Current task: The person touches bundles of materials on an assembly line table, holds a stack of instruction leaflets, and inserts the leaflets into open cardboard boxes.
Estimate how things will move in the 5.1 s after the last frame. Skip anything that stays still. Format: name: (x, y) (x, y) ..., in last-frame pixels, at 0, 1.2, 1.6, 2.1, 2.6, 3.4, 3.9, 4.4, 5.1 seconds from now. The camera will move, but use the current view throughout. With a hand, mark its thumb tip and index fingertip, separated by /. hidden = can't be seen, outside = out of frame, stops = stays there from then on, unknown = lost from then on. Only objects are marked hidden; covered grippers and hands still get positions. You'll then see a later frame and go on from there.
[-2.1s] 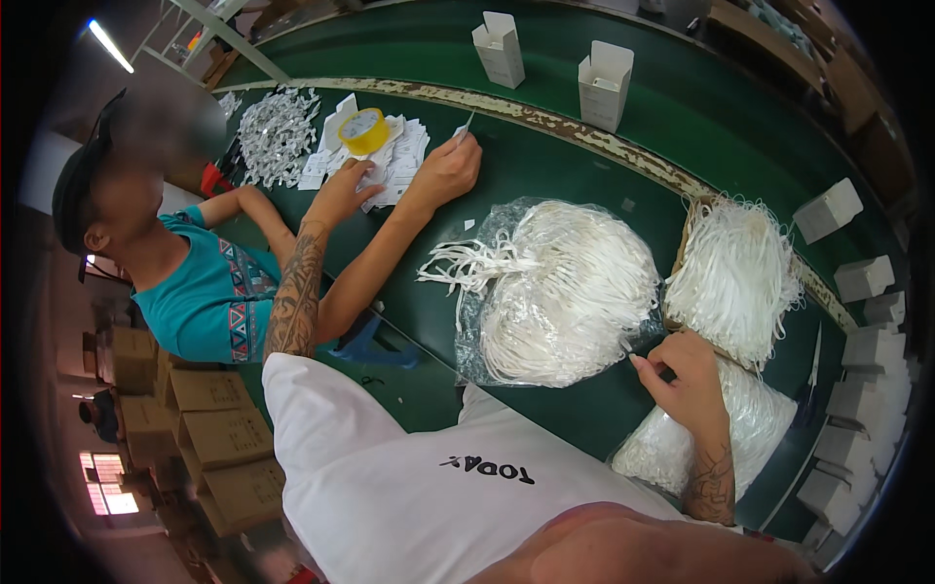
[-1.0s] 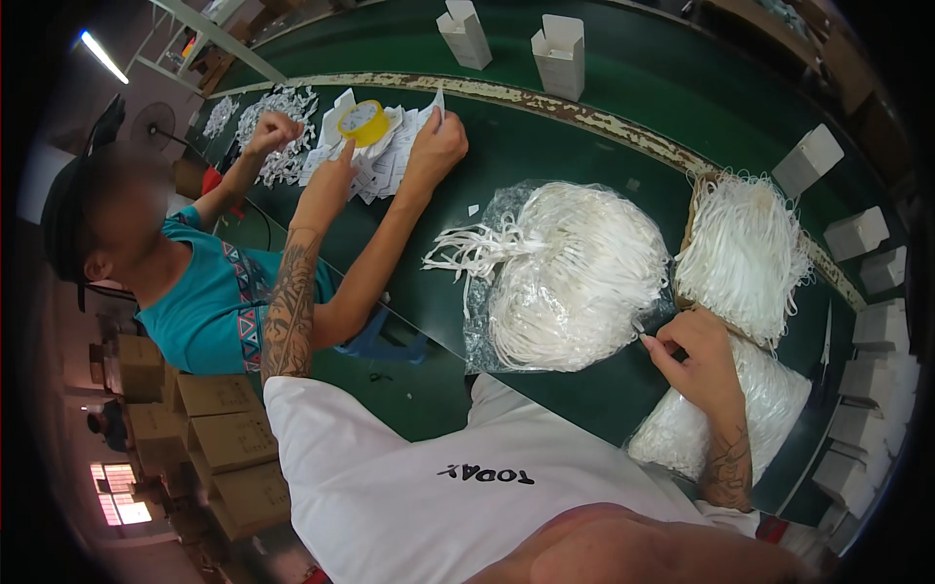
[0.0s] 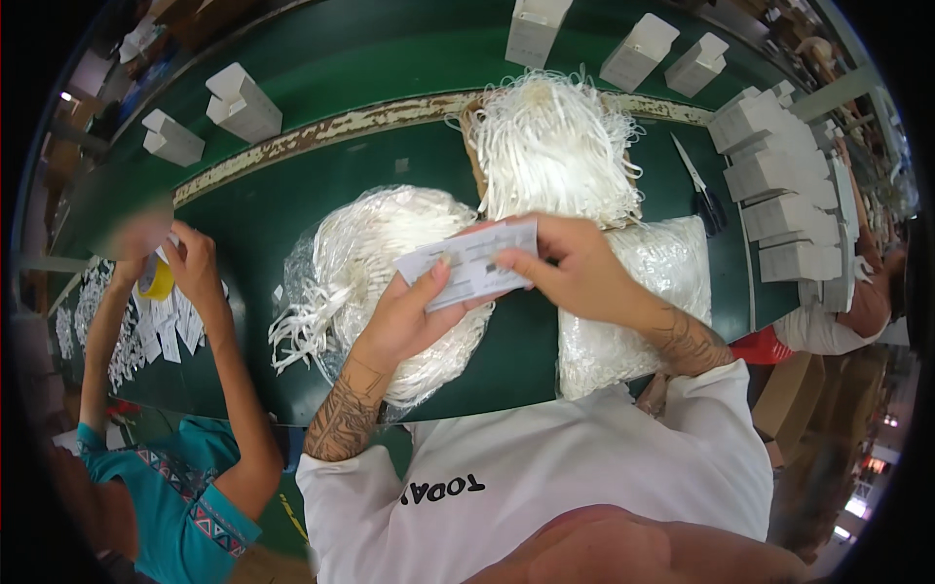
stack of white instruction leaflets: (467, 264) (418, 249) (405, 242) (417, 222) (436, 228) (414, 221) (405, 226) (421, 221) (432, 226)
white printed leaflet: hidden (447, 219) (444, 222) outside (417, 3) hidden hidden hidden hidden
white printed leaflet: hidden hidden hidden hidden hidden hidden (460, 207) (467, 8) (414, 23)
left hand: (446, 259)/(485, 220) (396, 234)/(410, 182) (417, 239)/(400, 195) (404, 227)/(419, 203) (425, 229)/(445, 208) (405, 225)/(418, 197) (400, 221)/(423, 198) (404, 222)/(420, 197) (414, 224)/(438, 206)
right hand: (502, 260)/(504, 245) (504, 204)/(469, 201) (467, 220)/(464, 201) outside (426, 7)/(428, 0) (455, 194)/(462, 180) (499, 173)/(478, 166) outside (423, 24)/(421, 13)

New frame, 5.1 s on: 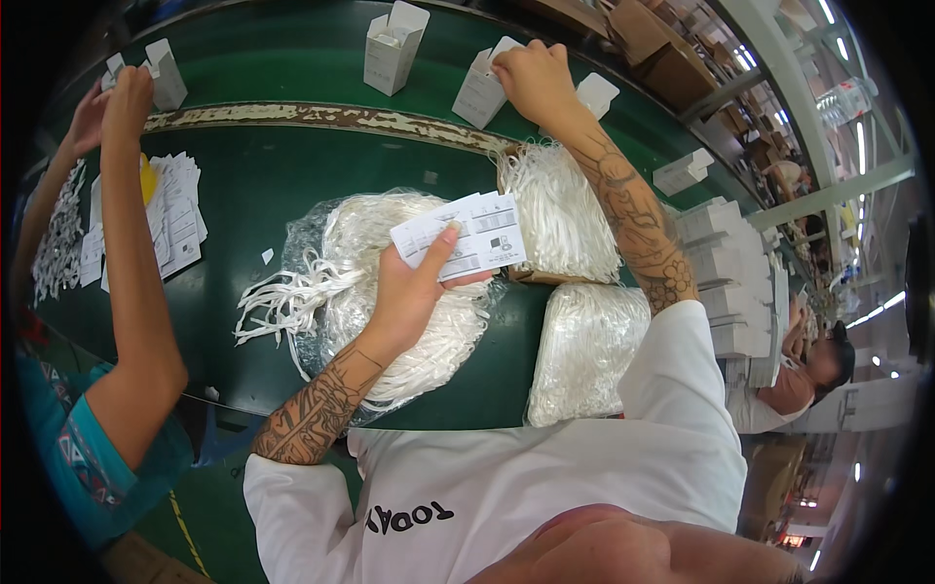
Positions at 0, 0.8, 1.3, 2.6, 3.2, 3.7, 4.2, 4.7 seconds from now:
stack of white instruction leaflets: (460, 237) (438, 225) (441, 223) (456, 234) (457, 236) (464, 239) (468, 242) (452, 229)
white printed leaflet: (494, 61) (467, 62) hidden hidden hidden hidden hidden hidden
white printed leaflet: hidden (501, 152) (574, 82) (507, 49) (483, 30) (452, 41) (430, 39) hidden
left hand: (450, 228)/(467, 221) (431, 220)/(440, 205) (432, 219)/(442, 206) (444, 225)/(459, 217) (450, 230)/(463, 221) (456, 233)/(469, 224) (458, 235)/(470, 225) (448, 227)/(460, 211)
right hand: (496, 65)/(497, 56) (537, 168)/(531, 168) (589, 69)/(589, 58) (518, 38)/(517, 30) (486, 31)/(488, 23) (458, 36)/(465, 30) (436, 41)/(440, 37) (442, 46)/(450, 45)

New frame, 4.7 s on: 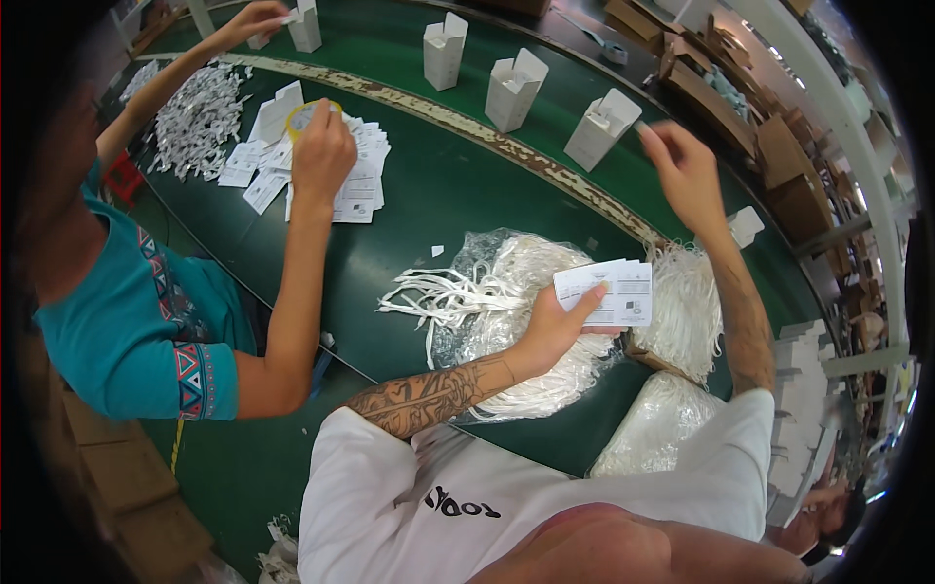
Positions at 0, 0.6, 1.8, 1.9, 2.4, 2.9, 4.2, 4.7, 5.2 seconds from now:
white printed leaflet: hidden hidden (713, 184) (711, 180) (694, 176) (688, 168) (665, 159) (644, 257) (632, 115)
left hand: (603, 291)/(613, 281) (598, 285)/(607, 269) (596, 284)/(603, 274) (596, 284)/(603, 275) (595, 283)/(604, 275) (596, 285)/(605, 277) (604, 295)/(612, 280) (599, 285)/(608, 259) (595, 281)/(608, 273)
right hand: (645, 140)/(649, 140) (649, 290)/(648, 290) (724, 183)/(722, 174) (718, 180)/(717, 172) (704, 170)/(701, 162) (702, 164)/(697, 154) (667, 157)/(664, 127) (628, 274)/(621, 247) (645, 113)/(644, 104)

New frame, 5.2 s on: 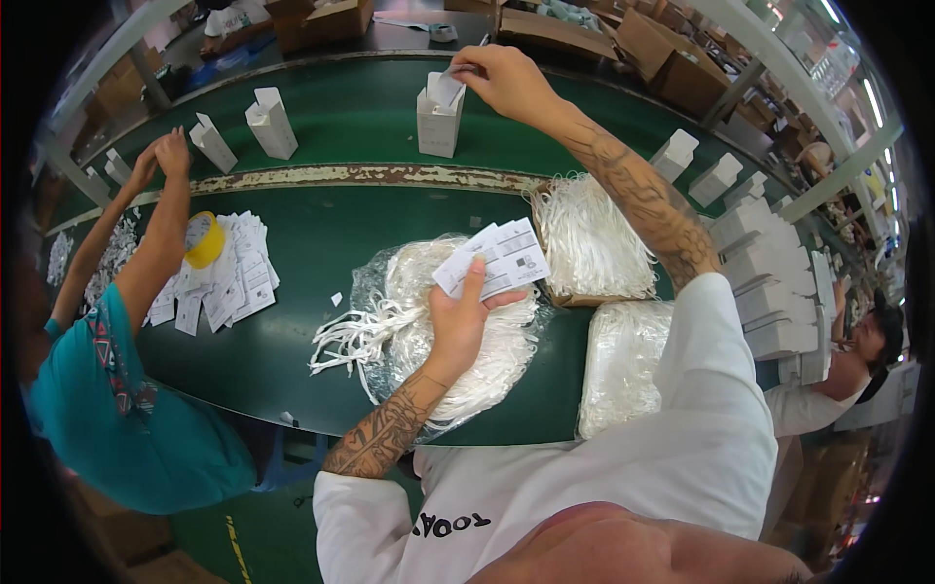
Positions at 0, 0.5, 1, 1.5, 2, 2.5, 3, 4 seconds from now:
stack of white instruction leaflets: (491, 260) (473, 267) (466, 271) (461, 278) (466, 280) (462, 277) (495, 273) (510, 259)
left hand: (476, 258)/(491, 243) (461, 268)/(468, 253) (458, 264)/(455, 250) (452, 266)/(448, 258) (456, 268)/(450, 256) (458, 267)/(448, 252) (484, 287)/(482, 272) (498, 255)/(508, 238)
right hand: (458, 78)/(455, 71) (409, 100)/(414, 99) (380, 111)/(385, 109) (363, 127)/(365, 114) (351, 133)/(352, 117) (518, 239)/(524, 218) (542, 270)/(550, 265) (571, 223)/(560, 217)

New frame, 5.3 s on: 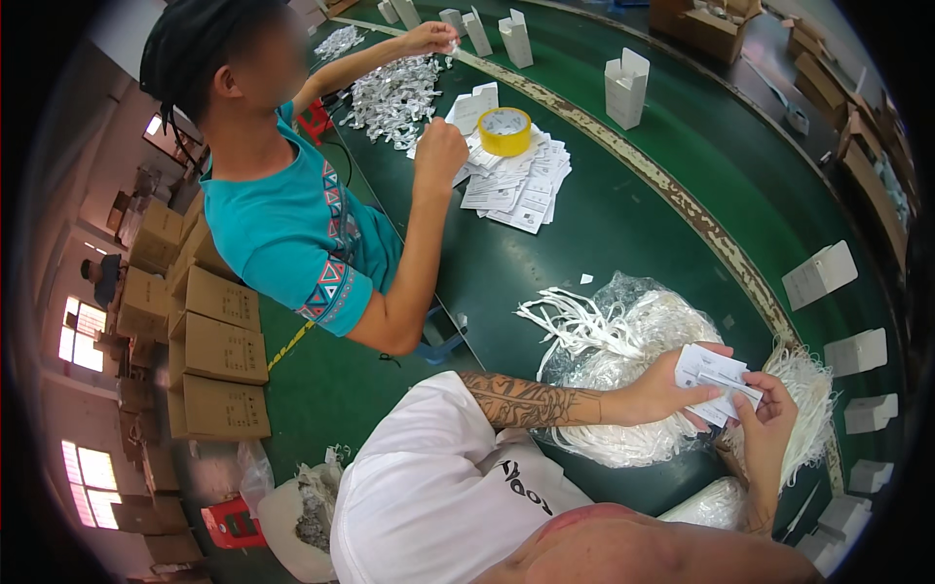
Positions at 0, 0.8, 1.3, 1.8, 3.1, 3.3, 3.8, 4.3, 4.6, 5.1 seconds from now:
stack of white instruction leaflets: (710, 383) (698, 371) (705, 378) (714, 380) (701, 374) (701, 375) (699, 364) (702, 351) (702, 359) (703, 367)
white printed leaflet: (729, 385) (830, 227) (805, 217) hidden hidden hidden hidden hidden hidden hidden
left hand: (716, 393)/(730, 351) (704, 390)/(719, 354) (712, 390)/(728, 354) (716, 392)/(734, 351) (705, 380)/(718, 358) (702, 373)/(712, 355) (697, 356)/(711, 351) (709, 364)/(720, 349) (708, 372)/(719, 354) (711, 380)/(722, 364)
right hand: (740, 392)/(745, 381) (839, 237)/(843, 229) (813, 218)/(815, 208) (789, 209)/(797, 213) (727, 393)/(737, 395) (729, 393)/(735, 398) (747, 385)/(747, 375) (749, 393)/(748, 379) (739, 391)/(748, 365) (749, 386)/(750, 377)

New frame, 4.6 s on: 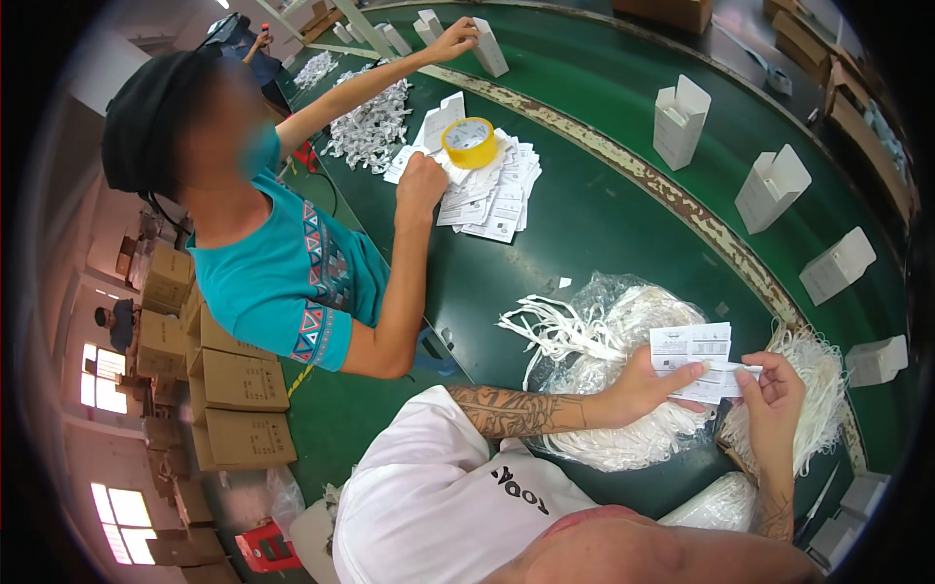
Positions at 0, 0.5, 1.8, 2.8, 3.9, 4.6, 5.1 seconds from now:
stack of white instruction leaflets: (691, 355) (693, 362) (695, 365) (694, 376) (687, 365) (688, 351) (695, 356)
white printed leaflet: (728, 377) (732, 380) (800, 201) hidden hidden hidden hidden
left hand: (698, 368)/(711, 347) (701, 376)/(714, 357) (697, 361)/(710, 352) (696, 382)/(711, 366) (679, 335)/(699, 338) (698, 380)/(705, 344) (700, 391)/(708, 351)
right hand: (735, 383)/(743, 354) (745, 378)/(747, 367) (815, 197)/(814, 186) (720, 390)/(737, 387) (749, 375)/(741, 353) (749, 378)/(745, 357) (744, 379)/(750, 361)

